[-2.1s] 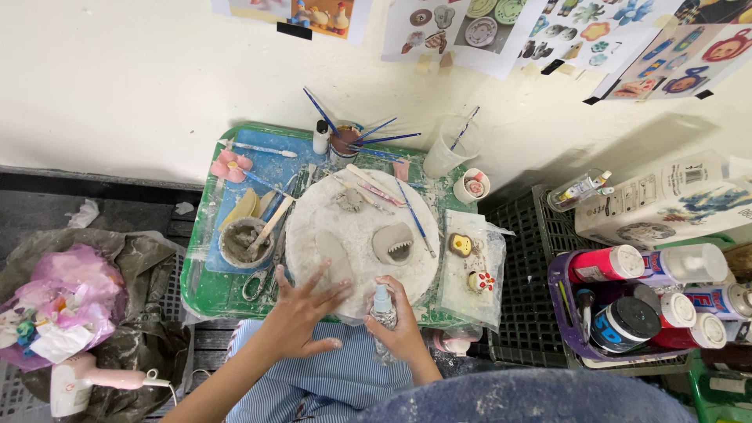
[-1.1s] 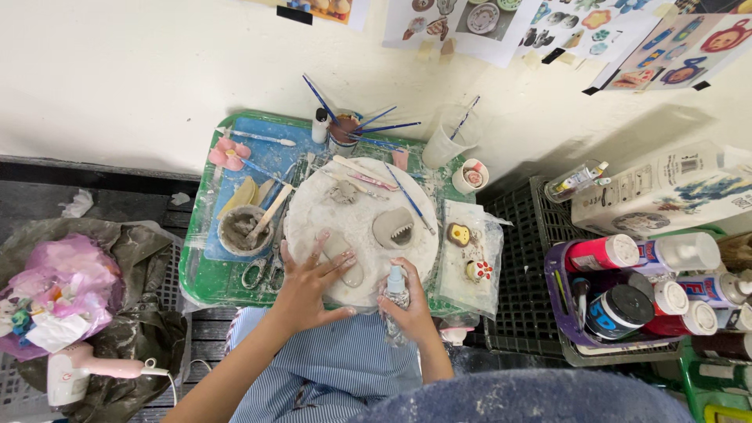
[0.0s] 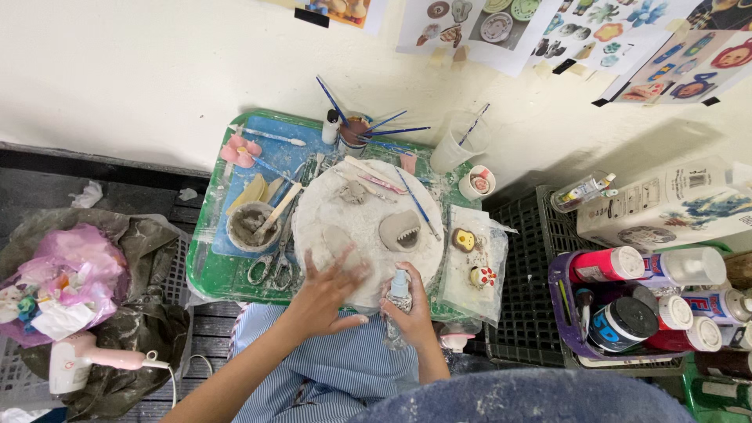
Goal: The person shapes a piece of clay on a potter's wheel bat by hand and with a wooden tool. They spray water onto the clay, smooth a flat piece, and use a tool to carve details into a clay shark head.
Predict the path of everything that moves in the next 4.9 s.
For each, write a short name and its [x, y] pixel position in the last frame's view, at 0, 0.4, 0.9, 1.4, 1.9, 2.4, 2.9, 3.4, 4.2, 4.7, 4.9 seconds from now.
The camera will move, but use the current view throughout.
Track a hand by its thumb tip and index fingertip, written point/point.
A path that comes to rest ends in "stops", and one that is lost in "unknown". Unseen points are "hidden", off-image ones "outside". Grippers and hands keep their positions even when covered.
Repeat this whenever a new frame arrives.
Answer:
small clear spray bottle: [398, 302] [397, 303] [436, 304] [466, 176] [461, 178] stops
cream clay modelling knife: [369, 172] [369, 172] [369, 172] [369, 172] [369, 172] [369, 172] [350, 153] [455, 215] [267, 249] [260, 257] [267, 260]
left hand: [368, 323]/[366, 269] [353, 281]/[349, 237] [346, 269]/[343, 233] [337, 268]/[335, 244] [335, 267]/[333, 242] [332, 262]/[332, 237] [330, 262]/[331, 234] [322, 254]/[323, 231] [318, 261]/[315, 233] stops
right hand: [382, 303]/[397, 264] [381, 303]/[397, 265] [434, 284]/[458, 257] [451, 176]/[471, 158] [455, 172]/[494, 164] [375, 187]/[374, 173] [374, 182]/[377, 172] [430, 221]/[435, 215] [344, 245]/[347, 235] [342, 254]/[344, 241] [347, 257]/[348, 242]

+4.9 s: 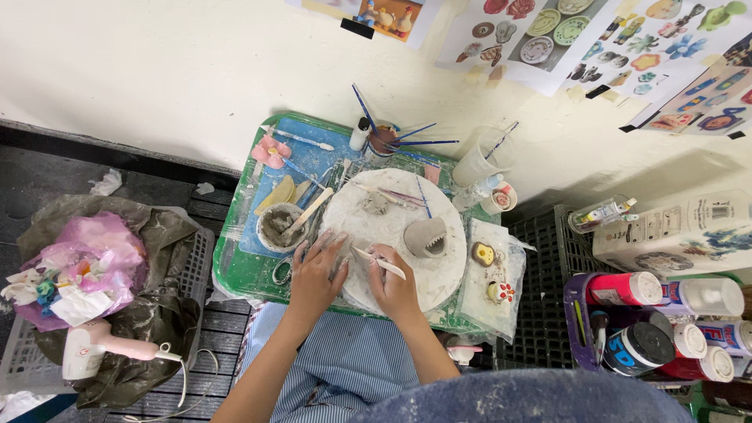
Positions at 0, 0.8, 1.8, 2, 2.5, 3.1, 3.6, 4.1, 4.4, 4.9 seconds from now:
cream clay modelling knife: [382, 263] [386, 272] [404, 288] [412, 295] [431, 309] [442, 315] [416, 310] [421, 310] [427, 311] [451, 304]
left hand: [346, 264]/[343, 237] [346, 267]/[341, 238] [346, 269]/[341, 238] [347, 269]/[341, 239] [348, 268]/[343, 238] [351, 268]/[345, 240] [350, 266]/[344, 244] [354, 270]/[347, 247] [355, 271]/[350, 254] [365, 283]/[357, 267]
right hand: [373, 261]/[375, 247] [378, 271]/[381, 260] [394, 288]/[395, 279] [400, 295]/[401, 286] [410, 306]/[412, 295] [417, 310]/[422, 304] [384, 304]/[393, 302] [395, 301]/[404, 297] [401, 304]/[408, 301] [425, 300]/[431, 299]

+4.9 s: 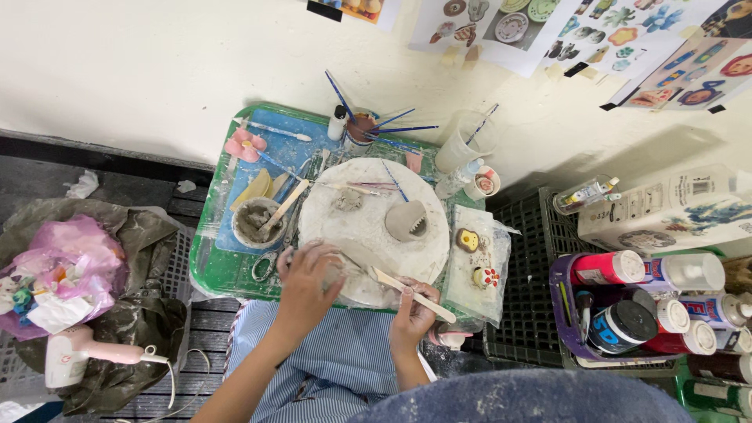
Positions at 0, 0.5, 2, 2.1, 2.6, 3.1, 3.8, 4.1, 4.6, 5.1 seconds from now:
cream clay modelling knife: [415, 295] [412, 269] [427, 302] [420, 302] [419, 301] [417, 276] [398, 272] [416, 277] [408, 284] [419, 283]
left hand: [344, 277]/[336, 261] [348, 212]/[347, 196] [347, 259]/[346, 234] [347, 260]/[344, 234] [344, 254]/[344, 228] [340, 262]/[338, 234] [334, 264]/[335, 240] [344, 283]/[343, 258] [355, 304]/[356, 282] [345, 220]/[338, 211]
right hand: [408, 290]/[414, 289] [404, 264]/[413, 261] [421, 300]/[424, 297] [414, 301]/[417, 299] [412, 301]/[416, 299] [413, 275]/[421, 274] [397, 272]/[403, 268] [414, 277]/[420, 272] [405, 278]/[413, 275] [419, 278]/[425, 277]

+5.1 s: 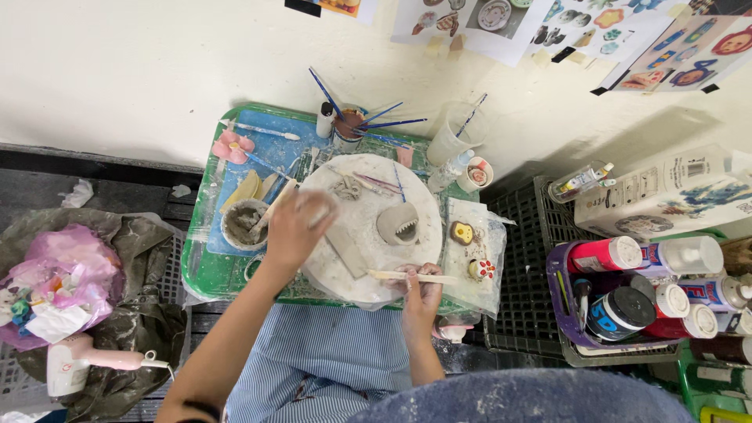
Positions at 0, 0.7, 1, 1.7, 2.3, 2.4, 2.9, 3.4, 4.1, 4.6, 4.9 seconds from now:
cream clay modelling knife: [412, 277] [402, 287] [407, 289] [399, 296] [411, 272] [414, 269] [452, 258] [408, 255] [380, 248] [429, 262] [368, 280]
left hand: [334, 217]/[327, 208] [343, 243]/[336, 213] [358, 264]/[355, 232] [353, 260]/[354, 233] [359, 276]/[362, 266] [360, 274]/[367, 264] [332, 238]/[333, 218] [338, 259]/[344, 236] [327, 250]/[327, 229] [334, 271]/[334, 245] [357, 310]/[350, 288]
right hand: [413, 272]/[418, 270] [394, 280]/[405, 281] [403, 284]/[413, 284] [395, 290]/[402, 292] [411, 268]/[418, 266] [416, 265]/[419, 264] [453, 256]/[458, 254] [401, 256]/[412, 249] [367, 250]/[377, 245] [429, 246]/[426, 243] [366, 273]/[368, 268]

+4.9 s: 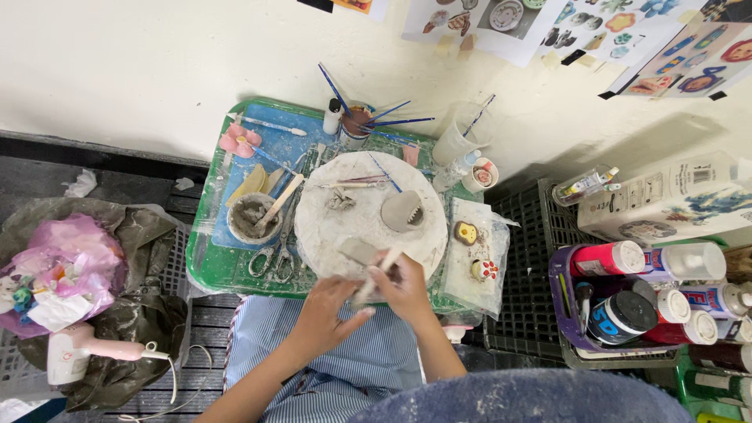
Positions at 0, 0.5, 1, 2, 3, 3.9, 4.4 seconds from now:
cream clay modelling knife: [376, 276] [292, 240] [296, 243] [299, 240] [295, 244] [298, 251] [307, 256]
left hand: [365, 306]/[358, 284] [302, 257]/[311, 250] [304, 260]/[307, 250] [304, 260]/[309, 254] [303, 258]/[306, 252] [305, 261]/[307, 255] [311, 269]/[310, 259]
right hand: [374, 269]/[376, 264] [340, 231]/[320, 218] [330, 236]/[314, 223] [343, 237]/[342, 225] [338, 242]/[331, 213] [312, 247]/[300, 219] [314, 223]/[307, 199]

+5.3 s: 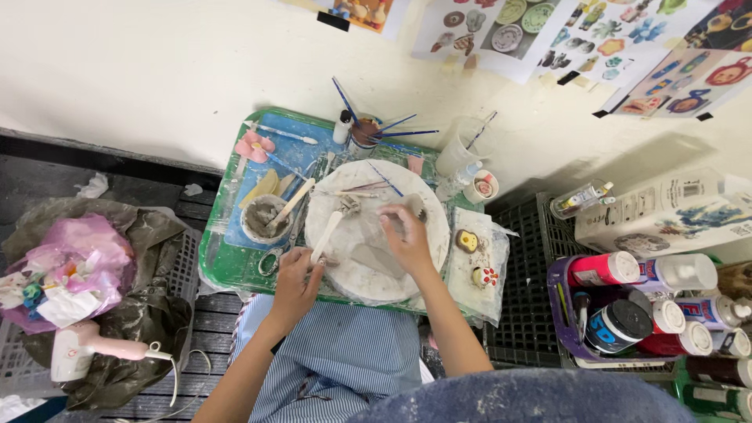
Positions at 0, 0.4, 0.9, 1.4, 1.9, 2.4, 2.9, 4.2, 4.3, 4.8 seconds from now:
cream clay modelling knife: [324, 241] [320, 244] [324, 253] [410, 296] [440, 278] [427, 282] [425, 282] [432, 286] stops
left hand: [320, 267]/[318, 256] [318, 270]/[318, 263] [321, 272]/[319, 263] [380, 312]/[377, 283] [380, 304]/[371, 264] [377, 301]/[363, 249] [393, 329]/[376, 267] [391, 306]/[380, 261] [395, 311]/[384, 267] [404, 338]/[396, 281]
right hand: [382, 219]/[380, 212] [335, 205]/[338, 197] [330, 234]/[328, 217] [393, 294]/[385, 291] [433, 273]/[422, 268] [425, 279]/[412, 274] [423, 281]/[414, 275] [432, 284]/[421, 274] stops

